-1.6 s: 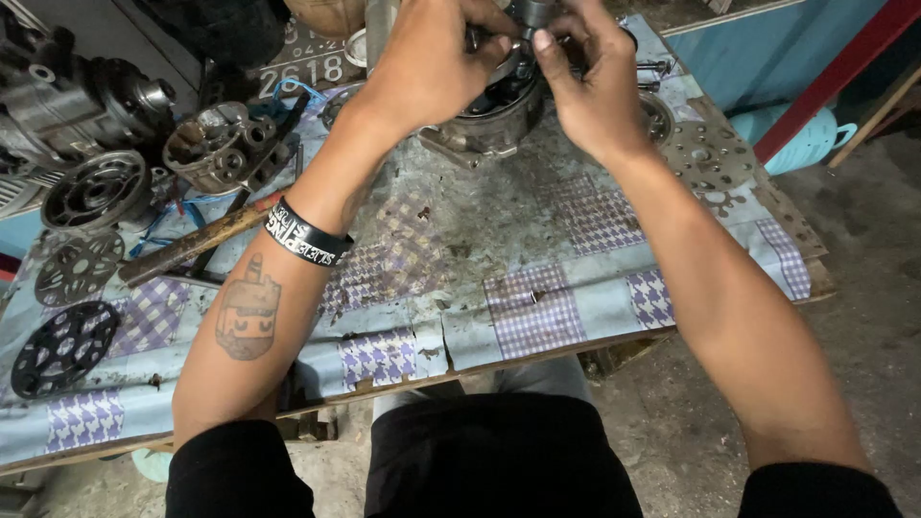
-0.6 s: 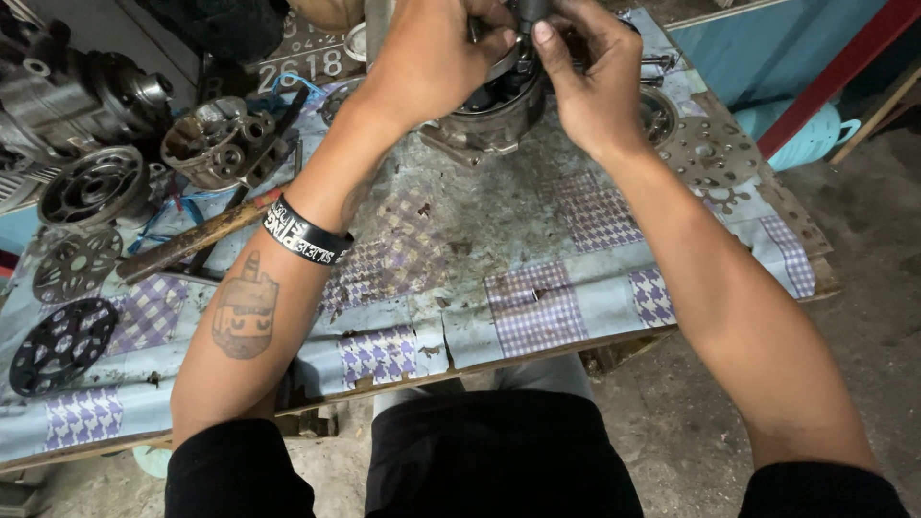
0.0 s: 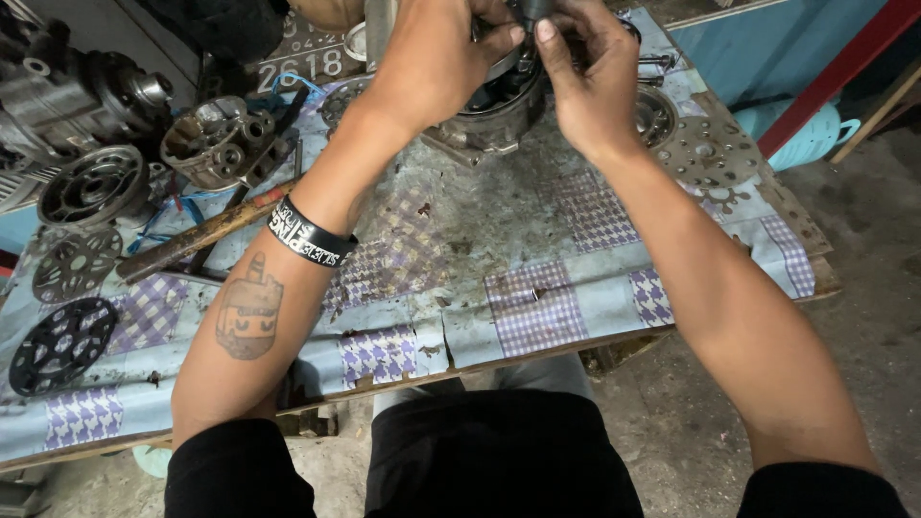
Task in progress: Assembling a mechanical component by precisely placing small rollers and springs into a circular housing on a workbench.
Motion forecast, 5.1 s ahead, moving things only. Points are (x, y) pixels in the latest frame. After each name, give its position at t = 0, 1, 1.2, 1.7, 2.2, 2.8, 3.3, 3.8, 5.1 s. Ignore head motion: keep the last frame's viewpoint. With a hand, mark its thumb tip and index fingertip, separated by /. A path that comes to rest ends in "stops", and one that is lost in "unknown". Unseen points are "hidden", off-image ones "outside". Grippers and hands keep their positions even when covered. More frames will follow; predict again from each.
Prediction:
shaft assembly with dark cylindrical pistons: (514, 39) (511, 39) (511, 39) (509, 39) (498, 37) (506, 38) (573, 75) (602, 111) (511, 49)
left hand: (522, 35)/(506, 37) (514, 29)/(498, 37) (516, 29)/(500, 42) (508, 29)/(505, 33) (486, 12)/outside (516, 29)/outside (579, 166)/(556, 80) (585, 181)/(595, 111) (521, 91)/(508, 16)
right hand: (539, 24)/outside (534, 28)/(531, 0) (534, 26)/(530, 1) (537, 36)/(536, 0) (545, 32)/(543, 34) (546, 58)/outside (563, 116)/(592, 40) (590, 131)/(622, 66) (562, 13)/(561, 0)

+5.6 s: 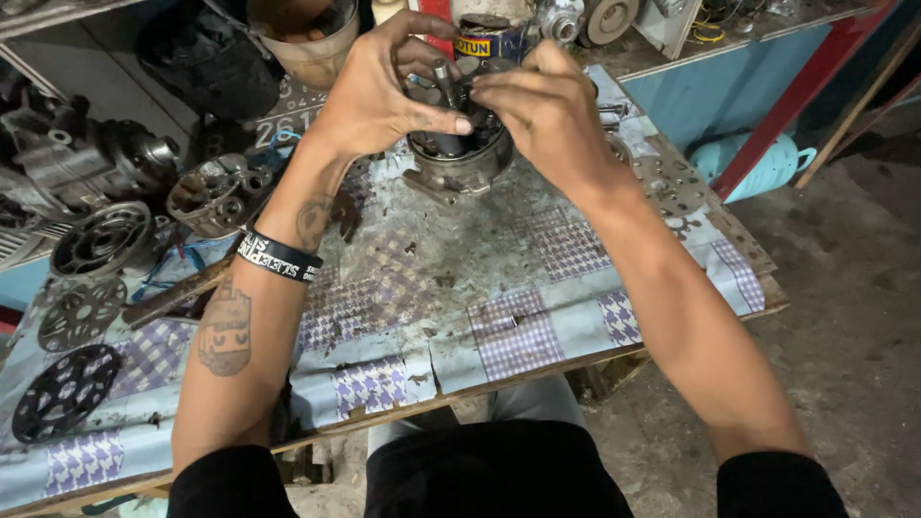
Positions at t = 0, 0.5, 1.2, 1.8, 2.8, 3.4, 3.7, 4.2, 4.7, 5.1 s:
shaft assembly with dark cylindrical pistons: (460, 107) (460, 100) (471, 105) (485, 104) (463, 100) (462, 104) (481, 103) stops
left hand: (469, 132)/(455, 36) (472, 98)/(469, 56) (470, 108)/(484, 69) (474, 100)/(490, 75) (455, 69)/(484, 49) (467, 78)/(481, 76) (478, 115)/(482, 99) (478, 110)/(476, 106) (473, 107)/(469, 108) (474, 110)/(478, 107)
right hand: (481, 104)/(473, 92) (484, 112)/(473, 77) (496, 111)/(482, 75) (553, 39)/(539, 42) (483, 116)/(476, 110) (494, 103)/(480, 85) (498, 101)/(489, 61) (509, 106)/(483, 67) (518, 108)/(483, 84) (517, 102)/(493, 101)

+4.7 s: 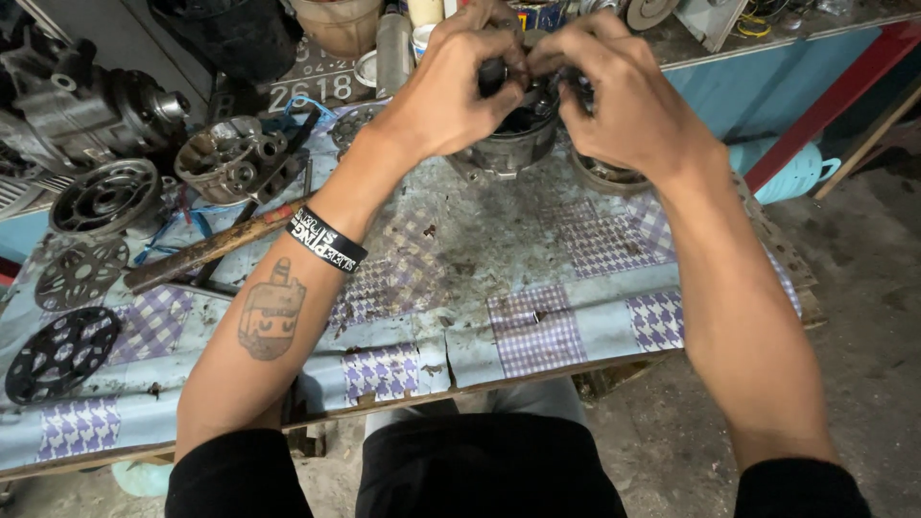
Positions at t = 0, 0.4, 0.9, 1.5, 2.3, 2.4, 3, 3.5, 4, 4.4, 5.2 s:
left hand: (518, 83)/(514, 84) (518, 87)/(524, 83) (513, 88)/(522, 83) (521, 92)/(524, 88) (546, 92)/(525, 90) (545, 89)/(527, 91) (529, 73)/(515, 79) stops
right hand: (565, 88)/(532, 58) (564, 82)/(538, 78) (554, 87)/(538, 84) (548, 102)/(538, 63) (554, 130)/(553, 51) (556, 126)/(569, 49) (546, 84)/(561, 40) (547, 75)/(553, 31) (549, 71)/(560, 32) (551, 76)/(561, 33) (569, 95)/(546, 84)

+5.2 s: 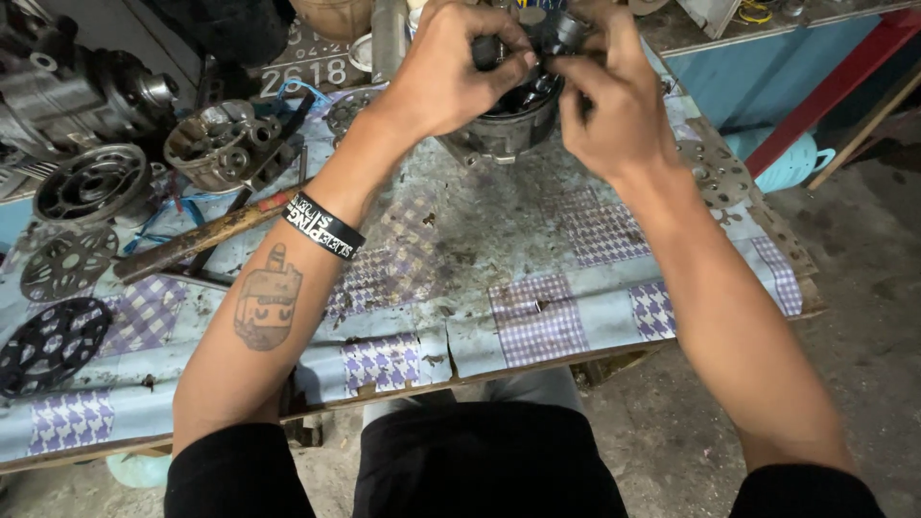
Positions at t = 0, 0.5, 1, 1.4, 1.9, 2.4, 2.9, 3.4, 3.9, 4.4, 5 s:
shaft assembly with dark cylindrical pistons: (527, 52) (528, 50) (523, 49) (531, 51) (530, 50) (529, 51) (532, 51) (538, 50) (550, 48) (550, 43) (499, 35)
round metal compressor housing: (508, 125) (508, 125) (508, 125) (508, 125) (508, 125) (508, 125) (508, 125) (508, 125) (506, 129) (512, 127) (477, 114)
left hand: (532, 56)/(527, 58) (532, 58)/(529, 59) (528, 58)/(525, 62) (535, 59)/(529, 62) (536, 54)/(525, 57) (531, 56)/(526, 57) (545, 47)/(518, 67) (527, 64)/(528, 63) (540, 55)/(532, 50) (538, 52)/(534, 60) (497, 24)/(478, 29)
right hand: (574, 76)/(551, 64) (559, 80)/(551, 72) (564, 79)/(562, 73) (569, 85)/(560, 86) (573, 69)/(591, 44) (556, 77)/(579, 22) (548, 73)/(562, 27) (559, 78)/(556, 30) (564, 74)/(570, 30) (561, 69)/(577, 16) (548, 72)/(517, 49)

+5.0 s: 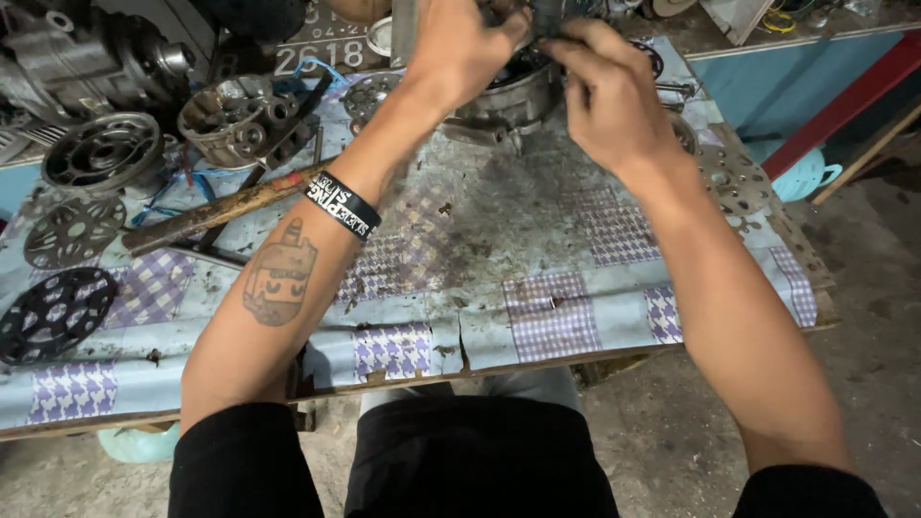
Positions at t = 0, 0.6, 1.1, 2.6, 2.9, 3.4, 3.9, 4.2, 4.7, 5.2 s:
shaft assembly with dark cylindrical pistons: (527, 26) (534, 28) (538, 30) (555, 35) (551, 34) (554, 36) (553, 37) (547, 39) (556, 39) (556, 39)
left hand: (525, 15)/(505, 18) (532, 16)/(513, 13) (536, 21)/(521, 24) (547, 28)/(529, 31) (541, 25)/(530, 21) (542, 28)/(525, 35) (542, 30)/(522, 35) (535, 26)/(520, 25) (541, 29)/(534, 25) (543, 29)/(534, 29)
right hand: (574, 66)/(544, 41) (581, 70)/(551, 32) (572, 40)/(583, 4) (568, 37)/(570, 12) (557, 43)/outside (577, 66)/(562, 50) (577, 68)/(563, 55) (562, 64)/outside (575, 45)/(587, 15) (573, 45)/outside

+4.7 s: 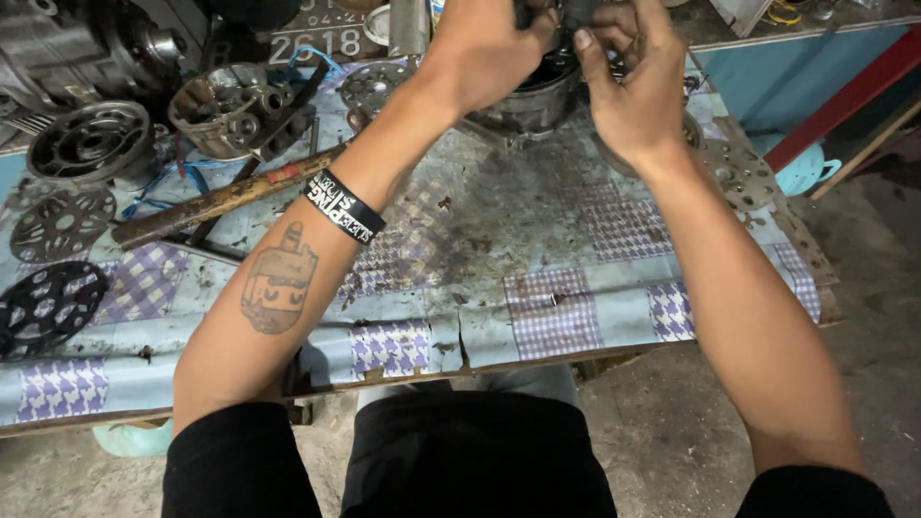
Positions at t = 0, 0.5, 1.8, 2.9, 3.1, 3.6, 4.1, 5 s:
left hand: (546, 15)/(539, 10) (548, 14)/(539, 14) (549, 19)/(550, 25) (553, 30)/(555, 17) (550, 31)/(555, 12) (564, 22)/(556, 21) (563, 23)/(561, 22) (569, 26)/(569, 24)
right hand: (582, 31)/outside (580, 31)/outside (583, 25)/(609, 0) (593, 24)/outside (593, 23)/outside (599, 22)/(620, 22) (586, 52)/(579, 34) (591, 63)/(586, 42)

